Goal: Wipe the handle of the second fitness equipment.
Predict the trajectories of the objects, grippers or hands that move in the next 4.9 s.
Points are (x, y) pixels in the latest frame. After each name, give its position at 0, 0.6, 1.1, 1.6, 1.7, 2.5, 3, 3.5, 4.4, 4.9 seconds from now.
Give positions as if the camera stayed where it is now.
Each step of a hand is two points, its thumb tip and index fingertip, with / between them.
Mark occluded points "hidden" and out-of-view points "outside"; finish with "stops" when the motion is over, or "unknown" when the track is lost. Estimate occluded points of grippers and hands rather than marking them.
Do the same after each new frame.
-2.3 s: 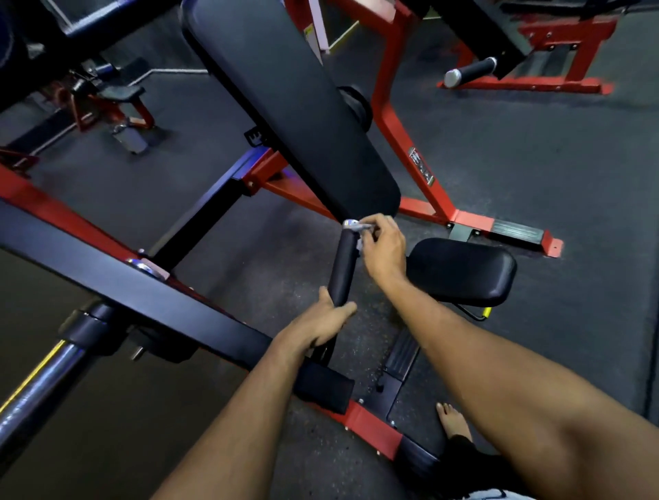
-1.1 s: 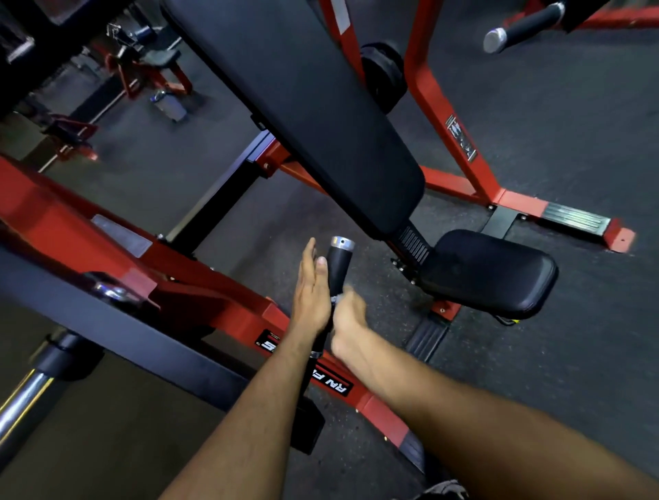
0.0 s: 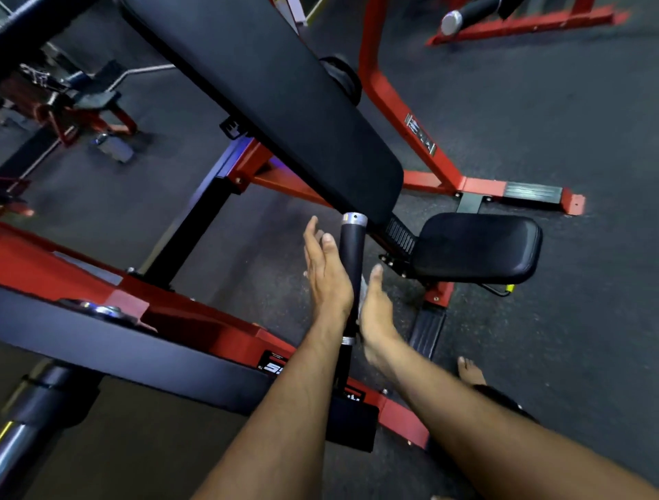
small crumpled grey-white wiping cloth: (362, 291) hidden hidden hidden hidden hidden (371, 217) (355, 224) (371, 228) (362, 333)
left hand: (323, 237)/(315, 218) (325, 235)/(318, 217) (314, 237)/(311, 222) (323, 288)/(321, 268) (340, 324)/(329, 303) (338, 348)/(328, 295) (333, 344)/(332, 294) (344, 339)/(331, 291) (342, 338)/(335, 297) (332, 337)/(334, 305)
right hand: (373, 268)/(339, 275) (373, 197)/(333, 225) (355, 312)/(352, 305) (377, 231)/(343, 246) (381, 213)/(348, 230) (356, 316)/(336, 318) (381, 215)/(369, 224) (350, 228)/(360, 230) (367, 228)/(367, 228) (360, 339)/(358, 336)

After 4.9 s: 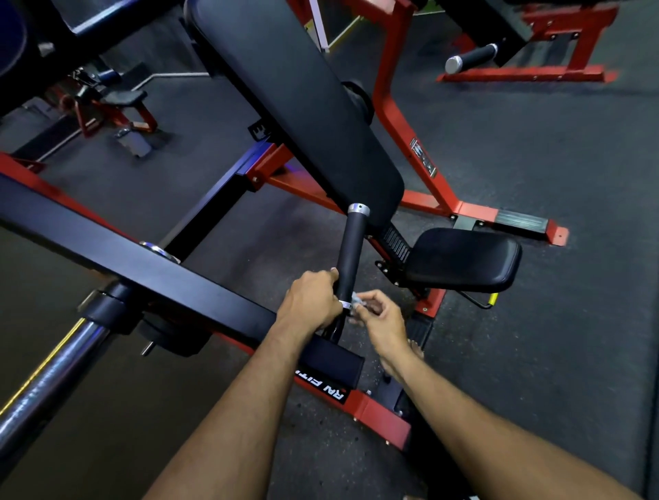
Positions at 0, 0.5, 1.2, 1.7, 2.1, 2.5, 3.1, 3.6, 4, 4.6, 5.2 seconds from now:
small crumpled grey-white wiping cloth: (356, 302) (368, 228) (361, 249) (355, 267) (355, 279) (355, 290) (356, 306) (361, 290) (357, 296) (396, 257) (389, 384)
left hand: (332, 297)/(336, 275) (340, 297)/(337, 275) (333, 285)/(335, 276) (323, 290)/(335, 280) (302, 288)/(307, 283) (305, 282)/(309, 278) (299, 285)/(307, 280) (313, 287)/(321, 270) (326, 296)/(329, 271) (400, 273)/(396, 245) (407, 406)/(393, 374)
right hand: (354, 308)/(353, 304) (363, 231)/(363, 225) (347, 288)/(335, 275) (360, 268)/(357, 258) (344, 302)/(337, 297) (340, 296)/(326, 288) (356, 305)/(352, 300) (365, 291)/(359, 281) (361, 290)/(357, 283) (403, 259)/(396, 250) (402, 383)/(390, 368)

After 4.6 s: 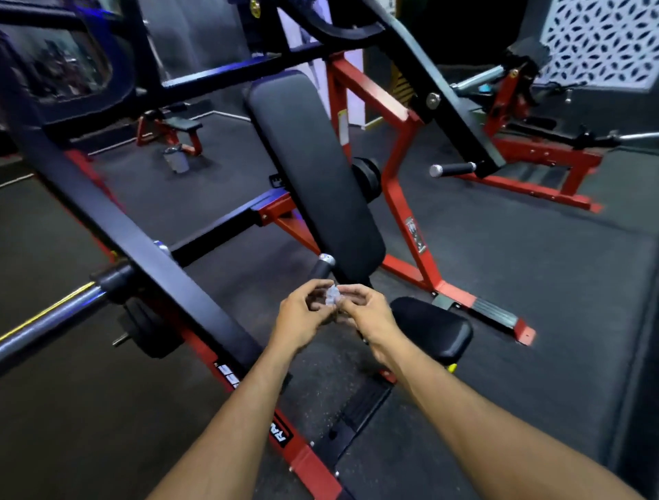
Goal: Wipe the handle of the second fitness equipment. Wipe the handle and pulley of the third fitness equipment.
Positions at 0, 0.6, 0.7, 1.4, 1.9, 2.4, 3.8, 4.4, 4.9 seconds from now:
small crumpled grey-white wiping cloth: (333, 296) (300, 390) (262, 427) outside outside outside outside outside outside
left hand: (333, 309)/(335, 287) (308, 410)/(305, 383) (269, 450)/(266, 416) outside outside outside outside outside outside
right hand: (336, 298)/(334, 291) (311, 394)/(306, 380) (275, 425)/(269, 411) outside outside outside outside outside outside

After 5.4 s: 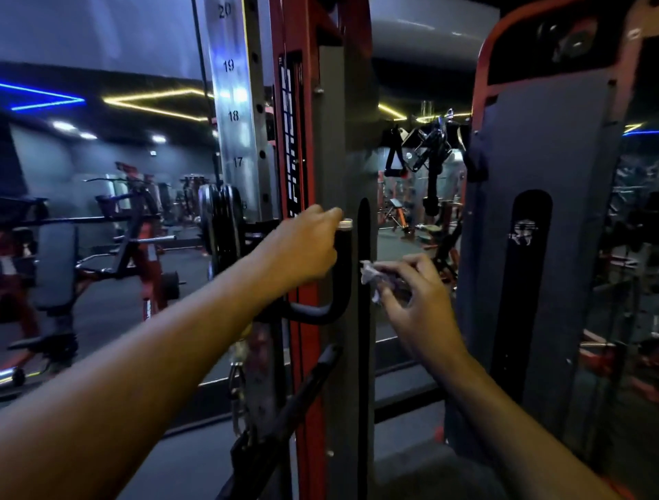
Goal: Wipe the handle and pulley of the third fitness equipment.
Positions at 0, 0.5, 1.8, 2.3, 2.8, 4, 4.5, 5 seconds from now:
small crumpled grey-white wiping cloth: (372, 276) (341, 285) (352, 259) (351, 269) (349, 269) (356, 243) (351, 242) (348, 239)
left hand: (322, 242)/(336, 223) (360, 202)/(363, 213) (340, 205)/(345, 200) (329, 212)/(333, 205) (326, 213)/(339, 209) (326, 215)/(341, 208) (330, 214)/(335, 208) (335, 213)/(342, 208)
right hand: (380, 287)/(376, 268) (354, 295)/(345, 282) (359, 267)/(358, 253) (358, 272)/(353, 264) (353, 274)/(351, 265) (353, 242)/(349, 237) (350, 242)/(341, 241) (345, 234)/(335, 230)

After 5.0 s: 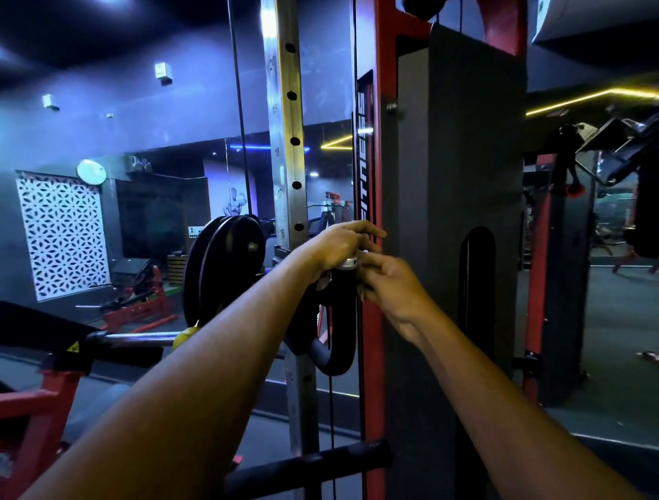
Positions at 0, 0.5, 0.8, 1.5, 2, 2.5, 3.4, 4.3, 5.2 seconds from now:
small crumpled grey-white wiping cloth: (361, 280) (366, 275) (358, 311) (362, 267) (354, 268) (365, 268) (358, 278) (357, 329) (350, 323)
left hand: (361, 246)/(379, 241) (358, 244)/(384, 238) (364, 244)/(369, 233) (339, 253)/(337, 229) (336, 252)/(332, 220) (334, 249)/(317, 218) (330, 253)/(317, 223) (332, 254)/(329, 226) (330, 254)/(325, 229)
right hand: (360, 273)/(341, 268) (366, 274)/(355, 259) (363, 317)/(359, 303) (371, 280)/(367, 268) (360, 276)/(359, 262) (371, 278)/(368, 254) (366, 284)/(358, 276) (364, 329)/(356, 322) (354, 327)/(353, 325)

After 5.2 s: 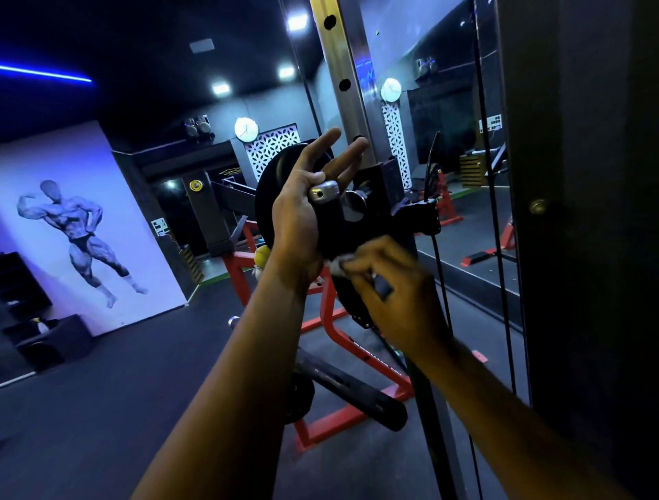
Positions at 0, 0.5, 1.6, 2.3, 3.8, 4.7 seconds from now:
small crumpled grey-white wiping cloth: (341, 266) (383, 262) (375, 290) (381, 275) (382, 271) (369, 262)
left hand: (320, 182)/(336, 146) (316, 181)/(334, 151) (314, 180)/(338, 156) (312, 181)/(339, 161) (311, 184)/(340, 174) (311, 183)/(340, 175)
right hand: (347, 272)/(349, 269) (396, 269)/(392, 263) (378, 294)/(368, 287) (394, 276)/(383, 270) (394, 272)/(387, 272) (374, 262)/(366, 234)

